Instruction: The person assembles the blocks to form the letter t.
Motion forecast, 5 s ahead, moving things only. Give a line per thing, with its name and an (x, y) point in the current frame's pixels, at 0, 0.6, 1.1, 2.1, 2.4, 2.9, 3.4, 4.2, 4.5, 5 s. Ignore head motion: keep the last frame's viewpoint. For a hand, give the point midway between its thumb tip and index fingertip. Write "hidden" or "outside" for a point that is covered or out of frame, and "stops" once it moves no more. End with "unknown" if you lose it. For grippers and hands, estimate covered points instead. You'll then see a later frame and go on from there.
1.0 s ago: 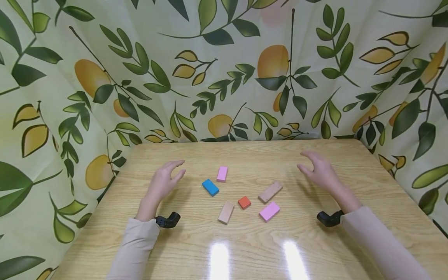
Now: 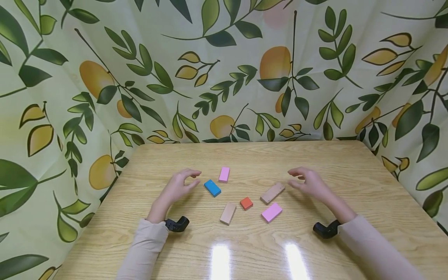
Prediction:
left hand: (201, 179) (206, 182) (209, 184) (213, 187) (214, 187) (214, 188) (216, 188) stops
right hand: (292, 178) (284, 185) (280, 187) (278, 190) (278, 190) (277, 190) stops

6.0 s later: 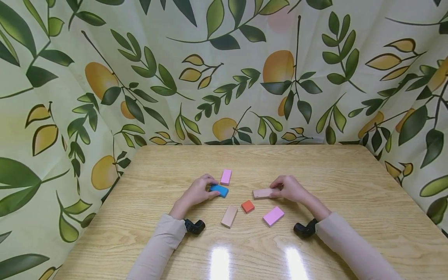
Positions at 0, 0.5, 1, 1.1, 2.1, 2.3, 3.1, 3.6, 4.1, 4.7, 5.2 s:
blue block: (220, 191) (221, 191) (221, 191) (221, 191) (224, 191) (225, 191) (227, 191) (228, 190) stops
left hand: (221, 190) (223, 191) (224, 191) (224, 191) (227, 192) (228, 192) (230, 191) (230, 191) (231, 190) stops
right hand: (273, 194) (272, 194) (271, 194) (271, 195) (270, 195) (270, 196) (268, 198) (267, 197) (264, 194) (262, 190) (260, 188)

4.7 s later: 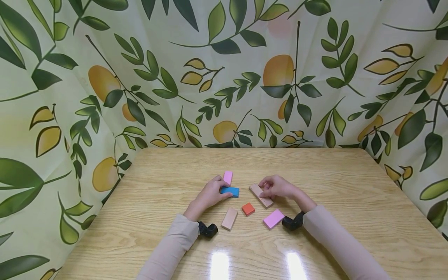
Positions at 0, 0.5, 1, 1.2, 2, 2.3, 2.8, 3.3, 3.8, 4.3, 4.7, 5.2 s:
blue block: (230, 191) (231, 192) (232, 192) (232, 192) (234, 190) (234, 189) (235, 189) (236, 188) (236, 186) stops
long plain wooden block: (261, 196) (261, 196) (261, 196) (261, 195) (260, 196) (259, 196) (258, 196) (257, 196) (256, 196) (255, 196) stops
left hand: (233, 192) (234, 192) (235, 192) (235, 192) (236, 190) (237, 190) (238, 188) (239, 188) (238, 187) stops

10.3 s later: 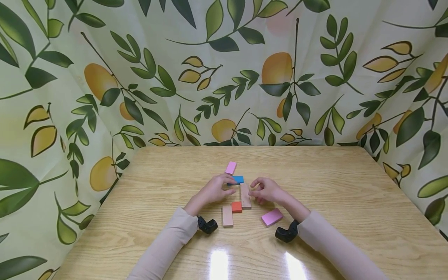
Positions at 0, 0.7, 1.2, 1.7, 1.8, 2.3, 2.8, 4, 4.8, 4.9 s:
left hand: (239, 189) (246, 197) (249, 198) unknown
right hand: (252, 192) (255, 199) (260, 202) (264, 205) (265, 205) (270, 207) (276, 212) (280, 217) stops

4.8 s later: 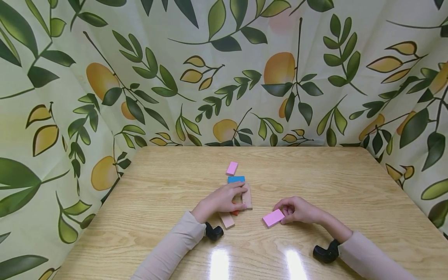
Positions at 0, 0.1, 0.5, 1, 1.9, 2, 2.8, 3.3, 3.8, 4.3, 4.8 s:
pink block: (274, 218) (273, 218) (274, 217) (273, 216) (273, 208) (272, 207) (270, 202) (270, 198) (268, 196) stops
right hand: (281, 220) (281, 220) (281, 219) (280, 217) (279, 210) (279, 209) (277, 203) (277, 200) (276, 198) (275, 196) (274, 195)

